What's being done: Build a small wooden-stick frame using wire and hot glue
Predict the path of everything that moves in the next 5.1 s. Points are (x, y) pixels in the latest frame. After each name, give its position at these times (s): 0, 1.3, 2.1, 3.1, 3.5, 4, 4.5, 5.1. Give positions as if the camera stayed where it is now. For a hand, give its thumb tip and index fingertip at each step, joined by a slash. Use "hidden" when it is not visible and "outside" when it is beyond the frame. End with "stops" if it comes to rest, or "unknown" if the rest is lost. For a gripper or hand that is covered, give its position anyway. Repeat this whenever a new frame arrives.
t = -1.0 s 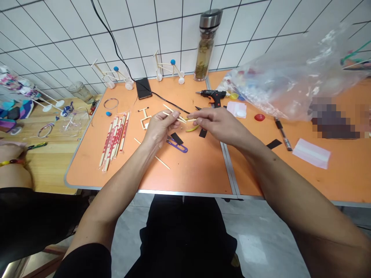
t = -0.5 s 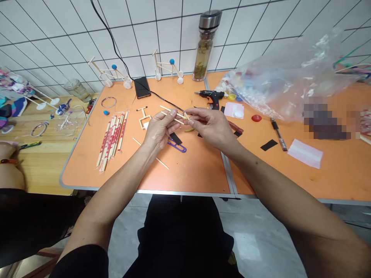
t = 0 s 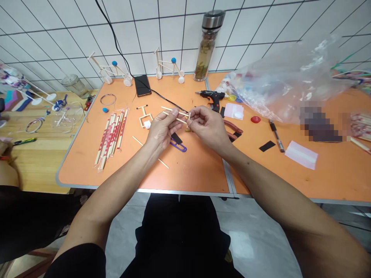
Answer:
left hand: (180, 107)/(178, 112) (182, 106)/(179, 112) (189, 111)/(185, 115) stops
right hand: (182, 120)/(188, 119) (183, 115)/(189, 119) (188, 114)/(193, 118) (191, 115)/(192, 117) (188, 113)/(193, 117) stops

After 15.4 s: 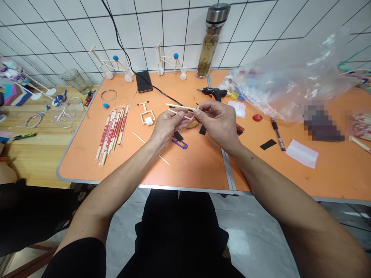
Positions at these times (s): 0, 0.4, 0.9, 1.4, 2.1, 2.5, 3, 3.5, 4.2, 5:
wooden stick: (180, 107) (180, 107) (180, 107) (180, 107) (180, 107) (181, 107) (180, 107) (181, 107) (181, 107) (172, 106)
wooden stick: (180, 115) (180, 114) (180, 115) (180, 115) (180, 114) (181, 115) (180, 115) (185, 117) (183, 133) (183, 133)
thin wooden stick: (193, 117) (193, 117) (193, 117) (193, 117) (193, 117) (193, 117) (193, 117) (194, 115) (191, 121) (190, 145)
red-handled snips: (239, 129) (239, 129) (239, 129) (239, 129) (239, 129) (239, 129) (239, 129) (239, 129) (239, 129) (214, 114)
left hand: (188, 108)/(188, 111) (188, 108)/(187, 111) (188, 109)/(187, 112) (189, 108)/(187, 112) (190, 108)/(187, 112) (189, 108)/(187, 111) (189, 109)/(187, 112) (181, 119)/(182, 118) (179, 98)/(177, 104) (175, 108)/(175, 109)
right hand: (190, 109)/(196, 113) (191, 109)/(195, 114) (190, 110)/(195, 114) (189, 109)/(195, 114) (190, 109)/(196, 114) (190, 109)/(195, 114) (189, 109)/(195, 114) (190, 109)/(196, 114) (185, 113)/(193, 118) (220, 118)/(219, 116)

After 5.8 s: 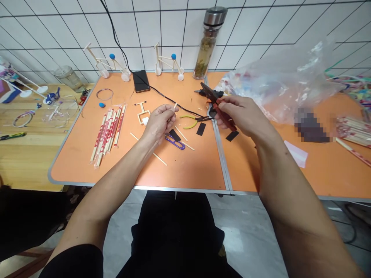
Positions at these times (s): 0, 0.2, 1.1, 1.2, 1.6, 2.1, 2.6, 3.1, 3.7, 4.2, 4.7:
wooden stick: (174, 107) (176, 107) (179, 110) (179, 110) (179, 112) (178, 113) (179, 114) (179, 114) (179, 114) (168, 118) (166, 114)
red-handled snips: (217, 107) (214, 98) (189, 113) (189, 113) (188, 112) (187, 113) (188, 114) (189, 113) (192, 114) (217, 102) (217, 131)
left hand: (175, 111)/(177, 110) (177, 110)/(178, 110) (183, 109)/(181, 112) (183, 109)/(181, 113) (181, 111)/(181, 115) (180, 115)/(181, 116) (182, 116)/(182, 118) (183, 113)/(182, 117) (187, 112)/(182, 116) (175, 103)/(171, 105) (162, 101)/(158, 103)
right hand: (215, 106)/(214, 108) (204, 112)/(207, 109) (188, 123)/(191, 128) (190, 124)/(190, 126) (196, 123)/(186, 118) (197, 123)/(188, 112) (195, 127)/(187, 122) (190, 126)/(190, 124) (193, 121)/(196, 124) (214, 112)/(226, 115) (219, 131)/(217, 126)

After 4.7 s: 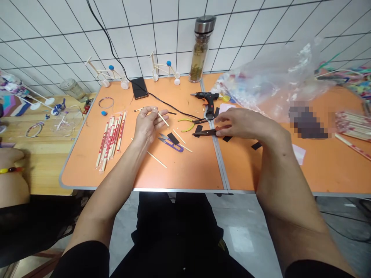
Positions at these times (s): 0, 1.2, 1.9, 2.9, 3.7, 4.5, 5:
wooden stick: (163, 119) (174, 119) (167, 115) (168, 115) (170, 115) (173, 112) (170, 114)
wooden stick: (179, 137) (174, 124) (168, 118) (168, 117) (169, 116) (166, 118) (168, 120)
thin wooden stick: (186, 148) (186, 148) (184, 148) (181, 123) (180, 121) (185, 120) (186, 114)
red-handled snips: (213, 133) (221, 127) stops
left hand: (159, 108)/(155, 110) (174, 113)/(167, 114) (163, 111)/(158, 112) (165, 108)/(159, 110) (169, 107)/(159, 112) (168, 112)/(168, 112) (172, 107)/(169, 113)
right hand: (215, 132)/(214, 127) (180, 125)/(183, 127) (190, 145)/(185, 146) (177, 125)/(183, 125) (174, 123)/(181, 126) (180, 119)/(187, 124) (180, 110)/(186, 116)

